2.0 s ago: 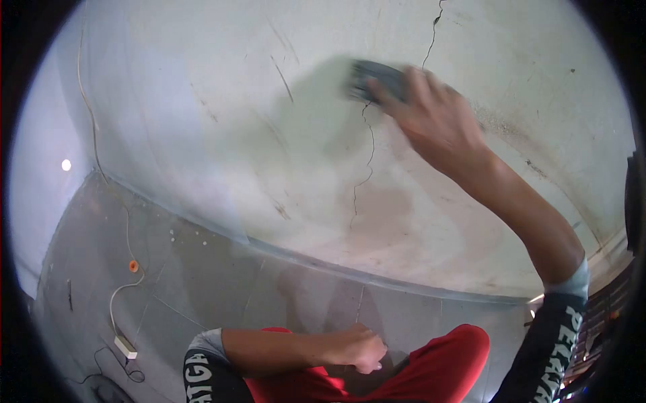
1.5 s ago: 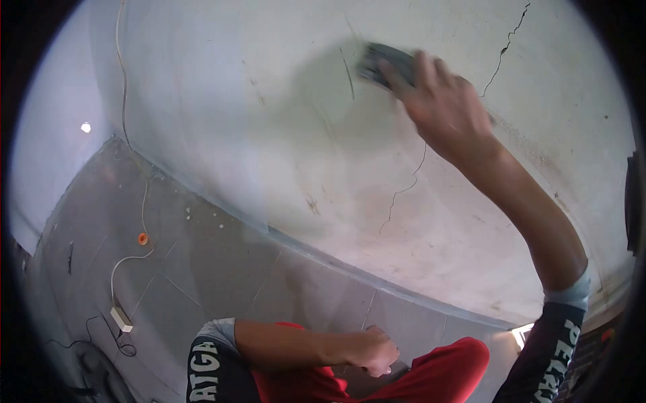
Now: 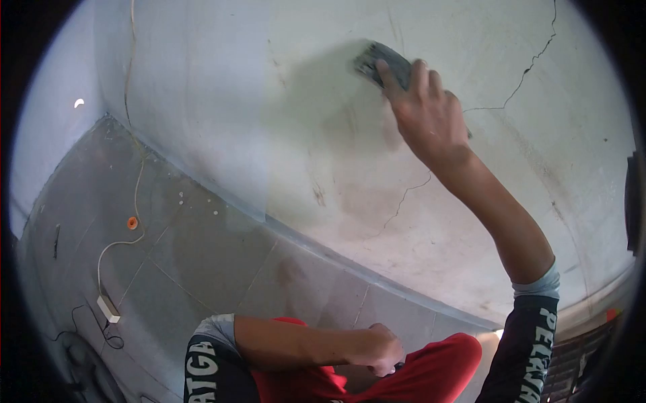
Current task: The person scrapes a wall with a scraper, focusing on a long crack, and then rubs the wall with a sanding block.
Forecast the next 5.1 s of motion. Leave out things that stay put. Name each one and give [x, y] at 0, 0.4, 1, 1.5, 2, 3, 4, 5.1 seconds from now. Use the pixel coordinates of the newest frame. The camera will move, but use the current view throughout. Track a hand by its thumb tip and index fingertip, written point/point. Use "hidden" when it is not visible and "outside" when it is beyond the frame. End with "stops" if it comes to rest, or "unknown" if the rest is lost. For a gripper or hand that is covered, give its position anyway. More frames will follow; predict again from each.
dark grey sanding block: [402, 81] [409, 91] [384, 66] [388, 38] [389, 23] [380, 286] [536, 228] [511, 258]
left hand: [386, 369]/[382, 356] [387, 369]/[383, 354] [388, 369]/[383, 355] [386, 362]/[371, 356] [381, 357]/[373, 350] [383, 334]/[373, 318] [387, 341]/[378, 328] [489, 284]/[486, 261]
right hand: [411, 96]/[385, 63] [418, 108]/[397, 72] [393, 84]/[369, 48] [396, 66]/[377, 28] [395, 45]/[387, 8] [384, 294]/[382, 287] [552, 215]/[539, 208] [528, 250]/[501, 249]

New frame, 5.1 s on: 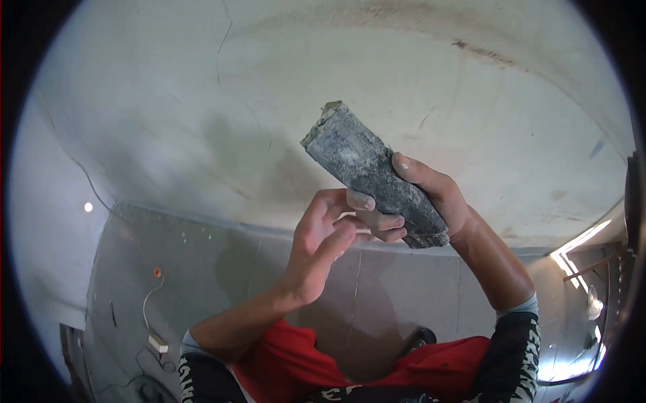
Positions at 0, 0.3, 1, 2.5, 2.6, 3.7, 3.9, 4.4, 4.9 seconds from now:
dark grey sanding block: [373, 173] [342, 192] [335, 196] [509, 79] [431, 40] [314, 3] [374, 17] [343, 8] [281, 11]
left hand: [356, 225]/[359, 191] [334, 226]/[338, 194] [335, 220]/[332, 204] [366, 290]/[371, 279] [374, 302]/[375, 291] [347, 334]/[344, 320] [344, 331]/[340, 316] [357, 326]/[350, 313] [361, 327]/[359, 312]
right hand: [401, 145]/[352, 166] [364, 164]/[332, 198] [351, 172]/[323, 217] [502, 94]/[493, 61] [446, 61]/[412, 32] [321, 21]/[279, 7] [385, 33]/[340, 11] [356, 23]/[309, 6] [292, 27]/[244, 18]

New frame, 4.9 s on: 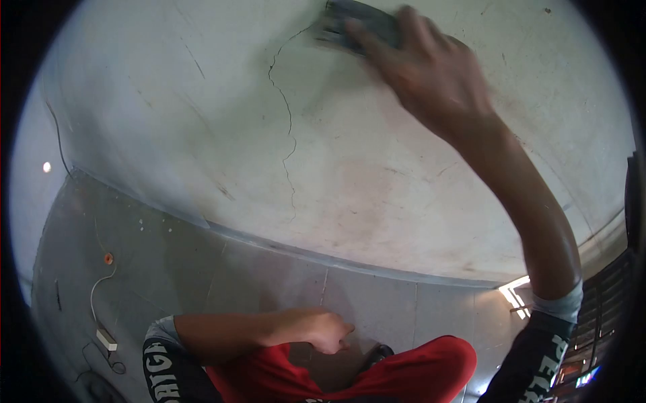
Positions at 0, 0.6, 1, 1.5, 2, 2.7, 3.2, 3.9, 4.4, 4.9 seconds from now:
dark grey sanding block: [389, 34] [401, 44] [411, 62] [476, 120] [357, 46] [343, 147] [333, 151] [335, 166] [341, 145] [365, 234]
left hand: [349, 343]/[342, 330] [336, 348]/[328, 336] [330, 342]/[320, 329] [322, 345]/[301, 342] [343, 359]/[327, 351] [324, 355]/[319, 341] [315, 353]/[313, 338] [320, 354]/[320, 340] [324, 350]/[320, 335] [334, 347]/[332, 332]
right hand: [385, 53]/[350, 20] [407, 61]/[375, 29] [414, 75]/[385, 45] [470, 131]/[455, 100] [363, 60]/[328, 32] [335, 153]/[328, 128] [321, 154]/[318, 127] [323, 170]/[324, 142] [333, 151]/[330, 120] [361, 241]/[351, 216]

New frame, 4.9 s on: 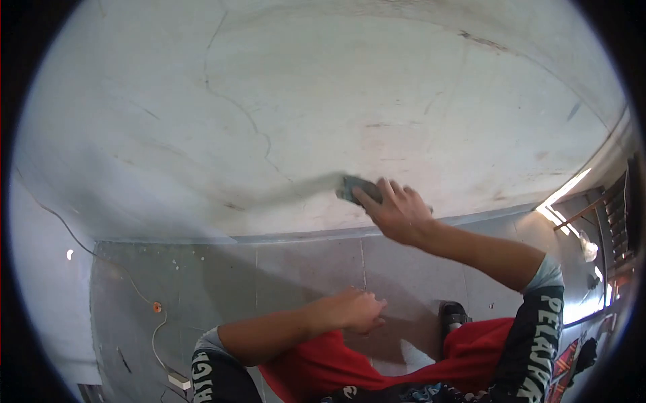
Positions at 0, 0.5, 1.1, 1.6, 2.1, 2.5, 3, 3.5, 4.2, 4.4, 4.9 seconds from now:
dark grey sanding block: [376, 197] [422, 245] [425, 267] [441, 238] [477, 101] [340, 26] [513, 28] [476, 8] [494, 30] [468, 31] [533, 54]
left hand: [381, 320]/[376, 304] [409, 259]/[393, 256] [428, 276]/[405, 261] [456, 237]/[442, 210] [463, 142]/[489, 83] [330, 54]/[383, 11] [505, 39]/[521, 35] [463, 17]/[492, 13] [482, 54]/[513, 40] [454, 55]/[487, 38] [521, 69]/[549, 62]
right hand: [374, 206]/[355, 185] [425, 220]/[398, 234] [431, 250]/[411, 262] [442, 225]/[426, 239] [416, 233]/[402, 247] [407, 253]/[400, 260] [381, 265]/[380, 271] [395, 261]/[393, 267] [384, 262]/[385, 266] [380, 258]/[380, 262] [381, 259]/[380, 263]

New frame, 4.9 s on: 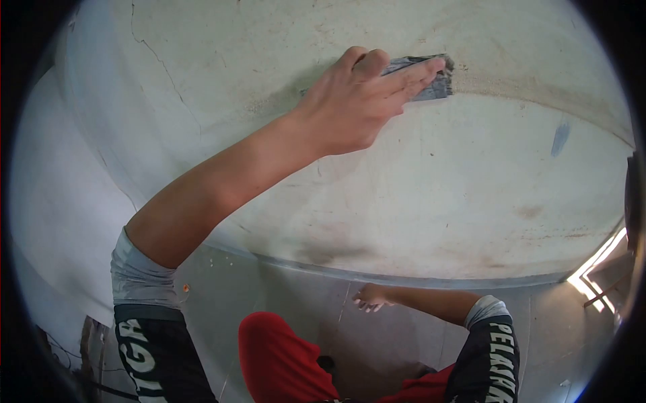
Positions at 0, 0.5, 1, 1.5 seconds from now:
dark grey sanding block: [392, 81] [268, 105] [235, 129] [351, 98]
left hand: [384, 102]/[422, 77] [268, 123]/[290, 93] [237, 142]/[253, 116] [348, 112]/[382, 89]

